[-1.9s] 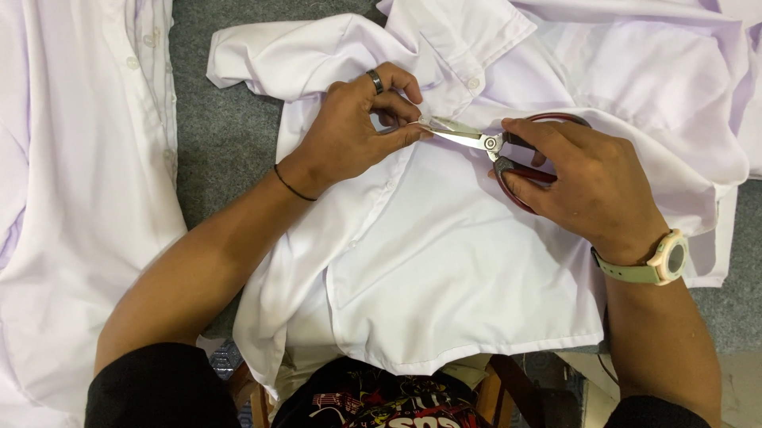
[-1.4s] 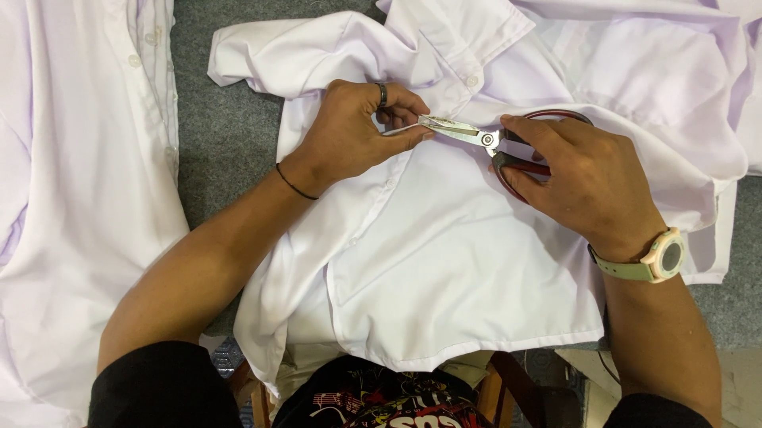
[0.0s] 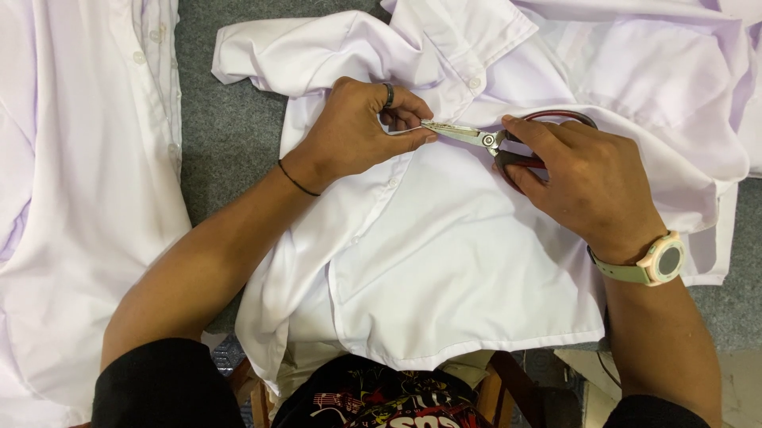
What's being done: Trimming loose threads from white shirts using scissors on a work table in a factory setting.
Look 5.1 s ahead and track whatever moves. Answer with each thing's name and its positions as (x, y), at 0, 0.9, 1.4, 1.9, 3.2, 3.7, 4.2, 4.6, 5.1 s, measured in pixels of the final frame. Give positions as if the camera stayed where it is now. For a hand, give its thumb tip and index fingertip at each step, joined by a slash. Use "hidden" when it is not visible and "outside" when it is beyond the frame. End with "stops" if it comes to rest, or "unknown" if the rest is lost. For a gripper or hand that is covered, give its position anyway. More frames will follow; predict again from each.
red and black handled scissors: (500, 141) (495, 141) (493, 139) (492, 140) (514, 143) (509, 160) (504, 163) (500, 163) (505, 166)
left hand: (434, 138)/(429, 119) (433, 141)/(431, 117) (432, 141)/(430, 118) (434, 141)/(431, 119) (419, 127)/(433, 121) (427, 119)/(430, 124) (427, 118)/(426, 125) (426, 124)/(433, 116) (416, 140)/(434, 126)
right hand: (514, 160)/(511, 121) (509, 156)/(504, 120) (507, 154)/(503, 116) (509, 152)/(506, 118) (512, 179)/(511, 140) (518, 189)/(520, 143) (509, 188)/(512, 145) (508, 187)/(510, 147) (513, 190)/(518, 147)

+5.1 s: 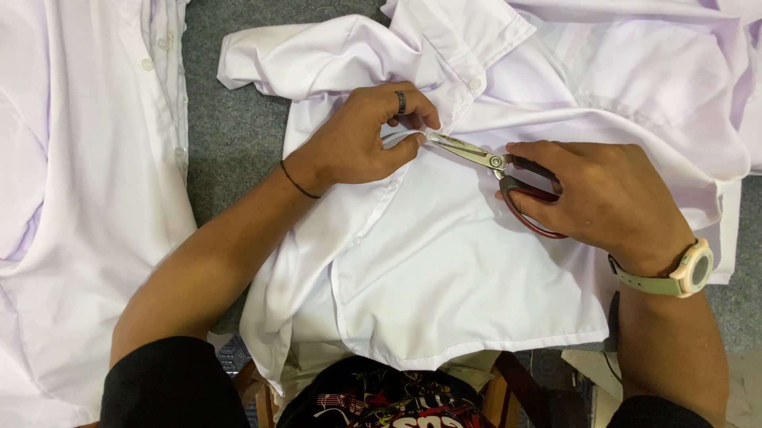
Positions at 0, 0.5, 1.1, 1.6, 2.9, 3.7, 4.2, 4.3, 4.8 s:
red and black handled scissors: (505, 166) (504, 165) (499, 164) (495, 163) (489, 157) (562, 97) (628, 64) (650, 57) (641, 54)
white button-up shirt: (481, 202) (482, 203) (483, 204) (483, 205) (476, 206) (457, 188) (445, 176) stops
left hand: (416, 141)/(433, 127) (427, 130)/(429, 131) (425, 127)/(428, 132) (425, 126)/(426, 132) (420, 111)/(420, 117) unknown
right hand: (513, 190)/(518, 147) (514, 184)/(516, 147) (509, 183)/(512, 149) (503, 185)/(508, 148) (496, 176)/(499, 139) (533, 125)/(580, 82) (591, 89)/(649, 53) (608, 82)/(680, 40) (606, 86)/(661, 43)

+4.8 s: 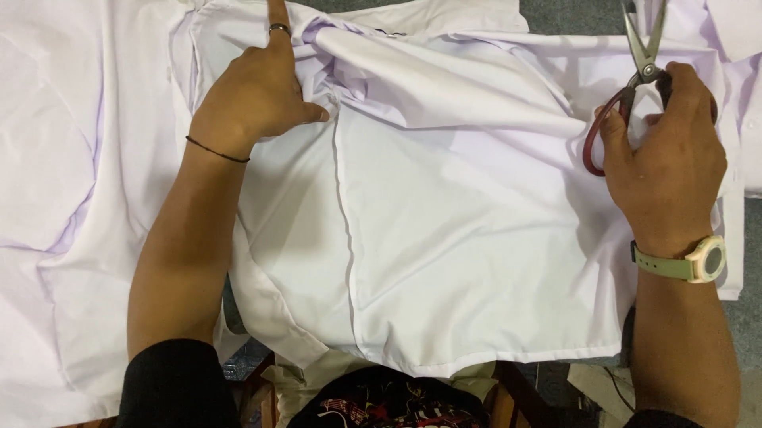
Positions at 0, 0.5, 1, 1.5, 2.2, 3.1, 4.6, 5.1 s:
red and black handled scissors: (648, 81) (470, 169) (530, 112) (459, 41) (440, 110) (444, 133) (443, 134) (452, 133)
white button-up shirt: (464, 193) (447, 202) (459, 195) (456, 198) (453, 211) (461, 206) stops
left hand: (322, 118)/outside (314, 93)/(302, 87) (320, 177)/(290, 41) (311, 96)/(310, 98) (378, 124)/(351, 124) (378, 125)/(380, 90) (368, 105)/(383, 94) (383, 107)/(384, 105)
right hand: (615, 109)/(667, 71) (485, 190)/(482, 151) (531, 142)/(543, 99) (451, 94)/(470, 26) (434, 135)/(445, 85) (453, 149)/(447, 119) (455, 147)/(446, 120) (468, 148)/(458, 118)

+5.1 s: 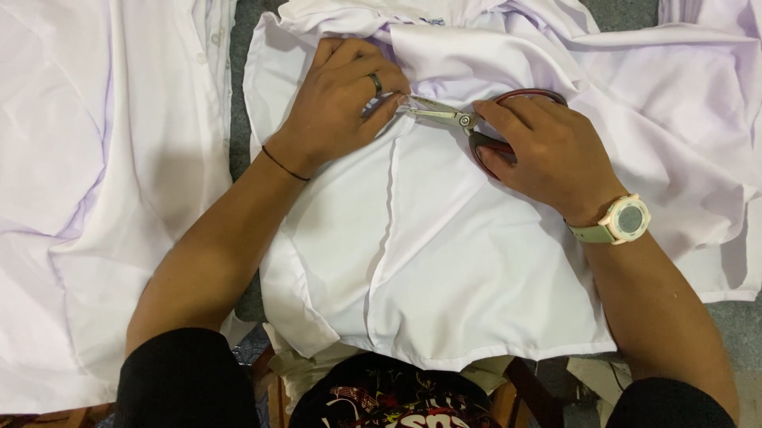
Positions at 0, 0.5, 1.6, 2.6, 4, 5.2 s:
red and black handled scissors: (474, 122) (473, 117) (465, 113) (456, 111) (474, 100) (483, 97)
left hand: (403, 94)/(405, 92) (394, 87)/(399, 88) (396, 87)/(401, 92) (395, 86)/(402, 93) (388, 74)/(392, 81) (399, 110)/(397, 77)
right hand: (489, 139)/(482, 107) (489, 136)/(481, 106) (478, 126)/(472, 98) (469, 126)/(462, 96) (483, 114)/(481, 80) (490, 127)/(493, 83)

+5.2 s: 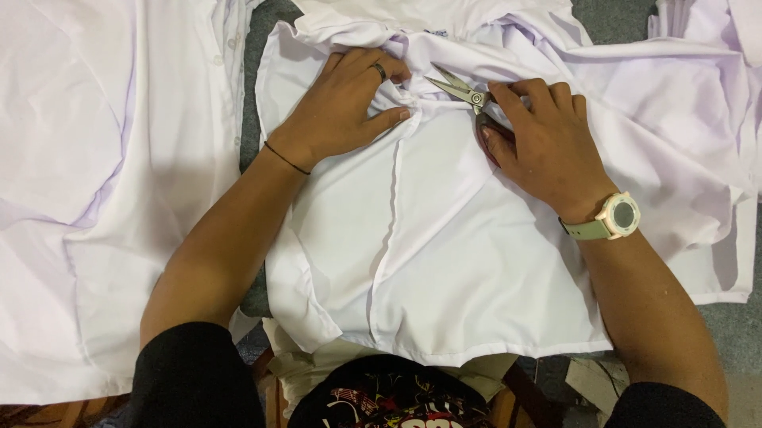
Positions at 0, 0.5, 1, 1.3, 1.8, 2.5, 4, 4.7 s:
red and black handled scissors: (485, 102) (495, 92) (471, 134) (459, 206) (462, 169) (458, 162) (467, 151) (476, 156)
white button-up shirt: (486, 196) (485, 184) (473, 169) (464, 158) (455, 163) (473, 157) (481, 158) (481, 158)
left hand: (405, 112)/(404, 81) (376, 49)/(374, 47) unknown
right hand: (491, 130)/(494, 89) (512, 120)/(506, 80) (460, 167)/(483, 117) (447, 235)/(465, 183) (468, 194)/(471, 154) (471, 172)/(468, 152) (478, 168)/(471, 140) (437, 254)/(435, 201)

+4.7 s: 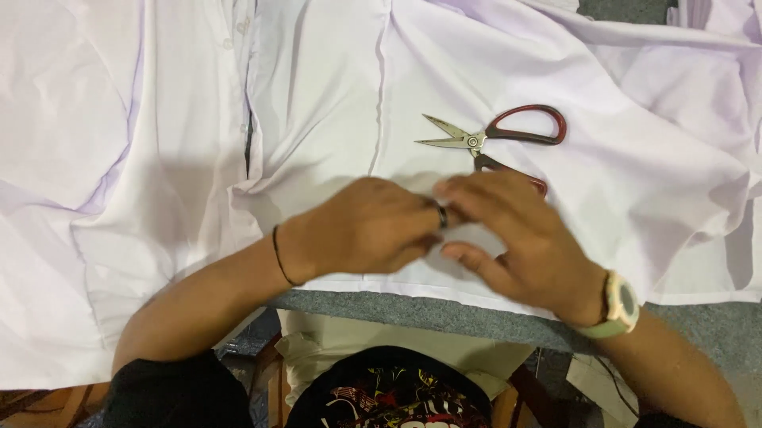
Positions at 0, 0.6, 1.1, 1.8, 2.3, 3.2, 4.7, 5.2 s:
left hand: (442, 236)/(438, 227) outside outside/(427, 418) (329, 412)/(466, 405) (426, 285)/(451, 261) (506, 179)/(509, 147) (400, 123)/(423, 113) (400, 125)/(422, 112)
right hand: (447, 245)/(446, 190) (419, 386)/(419, 371) (438, 405)/(423, 369) (461, 399)/(454, 384) (600, 300)/(592, 285) (466, 237)/(467, 235) unknown

